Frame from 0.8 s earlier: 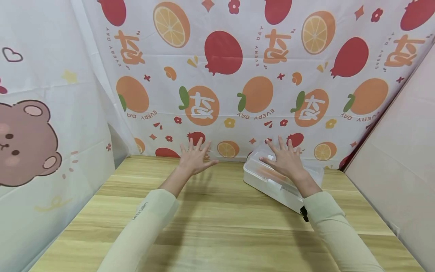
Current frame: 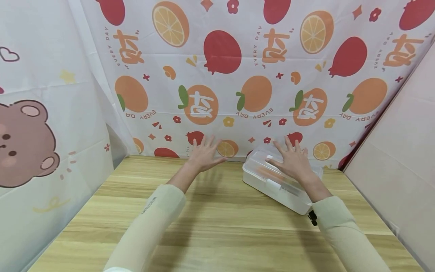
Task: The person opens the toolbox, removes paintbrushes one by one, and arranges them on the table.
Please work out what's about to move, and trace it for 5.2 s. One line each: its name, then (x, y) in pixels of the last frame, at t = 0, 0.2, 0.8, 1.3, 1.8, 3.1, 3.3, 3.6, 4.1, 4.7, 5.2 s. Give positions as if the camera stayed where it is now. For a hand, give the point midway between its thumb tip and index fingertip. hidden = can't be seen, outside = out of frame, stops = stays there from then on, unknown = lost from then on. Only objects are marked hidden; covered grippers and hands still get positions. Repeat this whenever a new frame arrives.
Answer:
white toolbox with clear lid: (280, 181) (280, 181) (280, 181) (282, 178) (283, 177) (275, 181) (272, 181) (266, 180) (261, 178) (254, 177) (249, 181)
left hand: (213, 149) (219, 149) (244, 155) (253, 163) (253, 164) unknown
right hand: (260, 151) (264, 153) (285, 169) (288, 185) (291, 186) (283, 187) (281, 186) (276, 184) (273, 184) (267, 183) (263, 185)

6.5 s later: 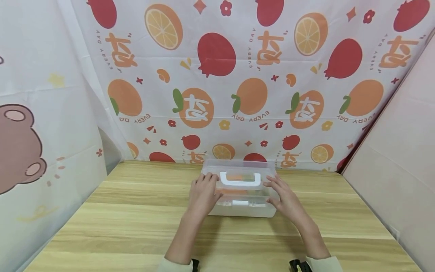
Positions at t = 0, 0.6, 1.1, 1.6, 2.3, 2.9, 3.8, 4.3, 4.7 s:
left hand: (210, 189) (204, 188) (203, 191) (201, 191) (201, 186) unknown
right hand: (254, 194) (250, 193) (251, 196) (253, 198) (252, 193) (245, 189) (221, 210) stops

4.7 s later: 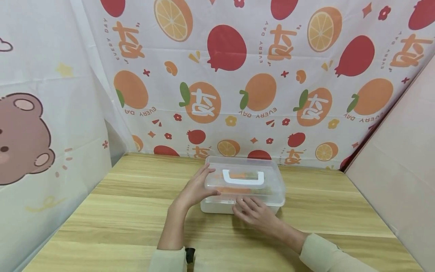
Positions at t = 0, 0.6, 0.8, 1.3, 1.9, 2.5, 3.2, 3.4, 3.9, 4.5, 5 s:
right hand: (227, 210) (228, 208) (228, 209) (228, 210) (228, 211) (229, 214) (258, 188) (259, 191) (258, 192) (261, 194) (262, 187)

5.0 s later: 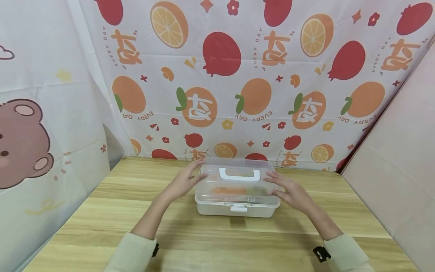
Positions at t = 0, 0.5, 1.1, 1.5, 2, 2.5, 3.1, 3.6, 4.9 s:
white toolbox with clear lid: (237, 188) (238, 189) (239, 189) (235, 189) (236, 192) (236, 197) (236, 196) (236, 192) (237, 190)
left hand: (194, 168) (183, 183) (187, 186) (187, 185) (187, 188) stops
right hand: (256, 188) (256, 179) (256, 175) (254, 177) (256, 182) (257, 181) (258, 169) (256, 158) (262, 144)

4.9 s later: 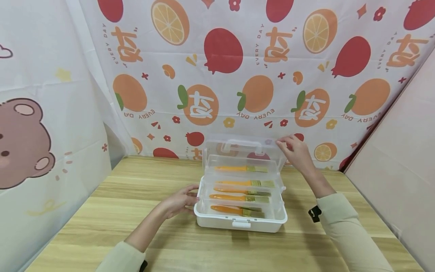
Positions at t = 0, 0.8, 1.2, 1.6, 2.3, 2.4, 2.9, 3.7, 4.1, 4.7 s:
right hand: (266, 143) (272, 154) (269, 156) (268, 157) (265, 160) (265, 161) (263, 167) (262, 173) (263, 172) (274, 188)

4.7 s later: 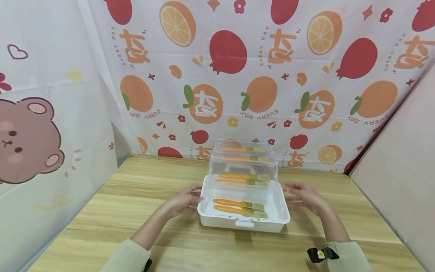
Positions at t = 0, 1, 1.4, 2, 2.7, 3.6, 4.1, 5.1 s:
orange-handled paintbrush: (241, 212) (241, 212) (241, 212) (241, 212) (241, 212) (241, 210) (241, 206) (234, 197)
left hand: (191, 192) (192, 193) (195, 188) (224, 206) (223, 212) (223, 210) (221, 207) (212, 198)
right hand: (275, 187) (271, 197) stops

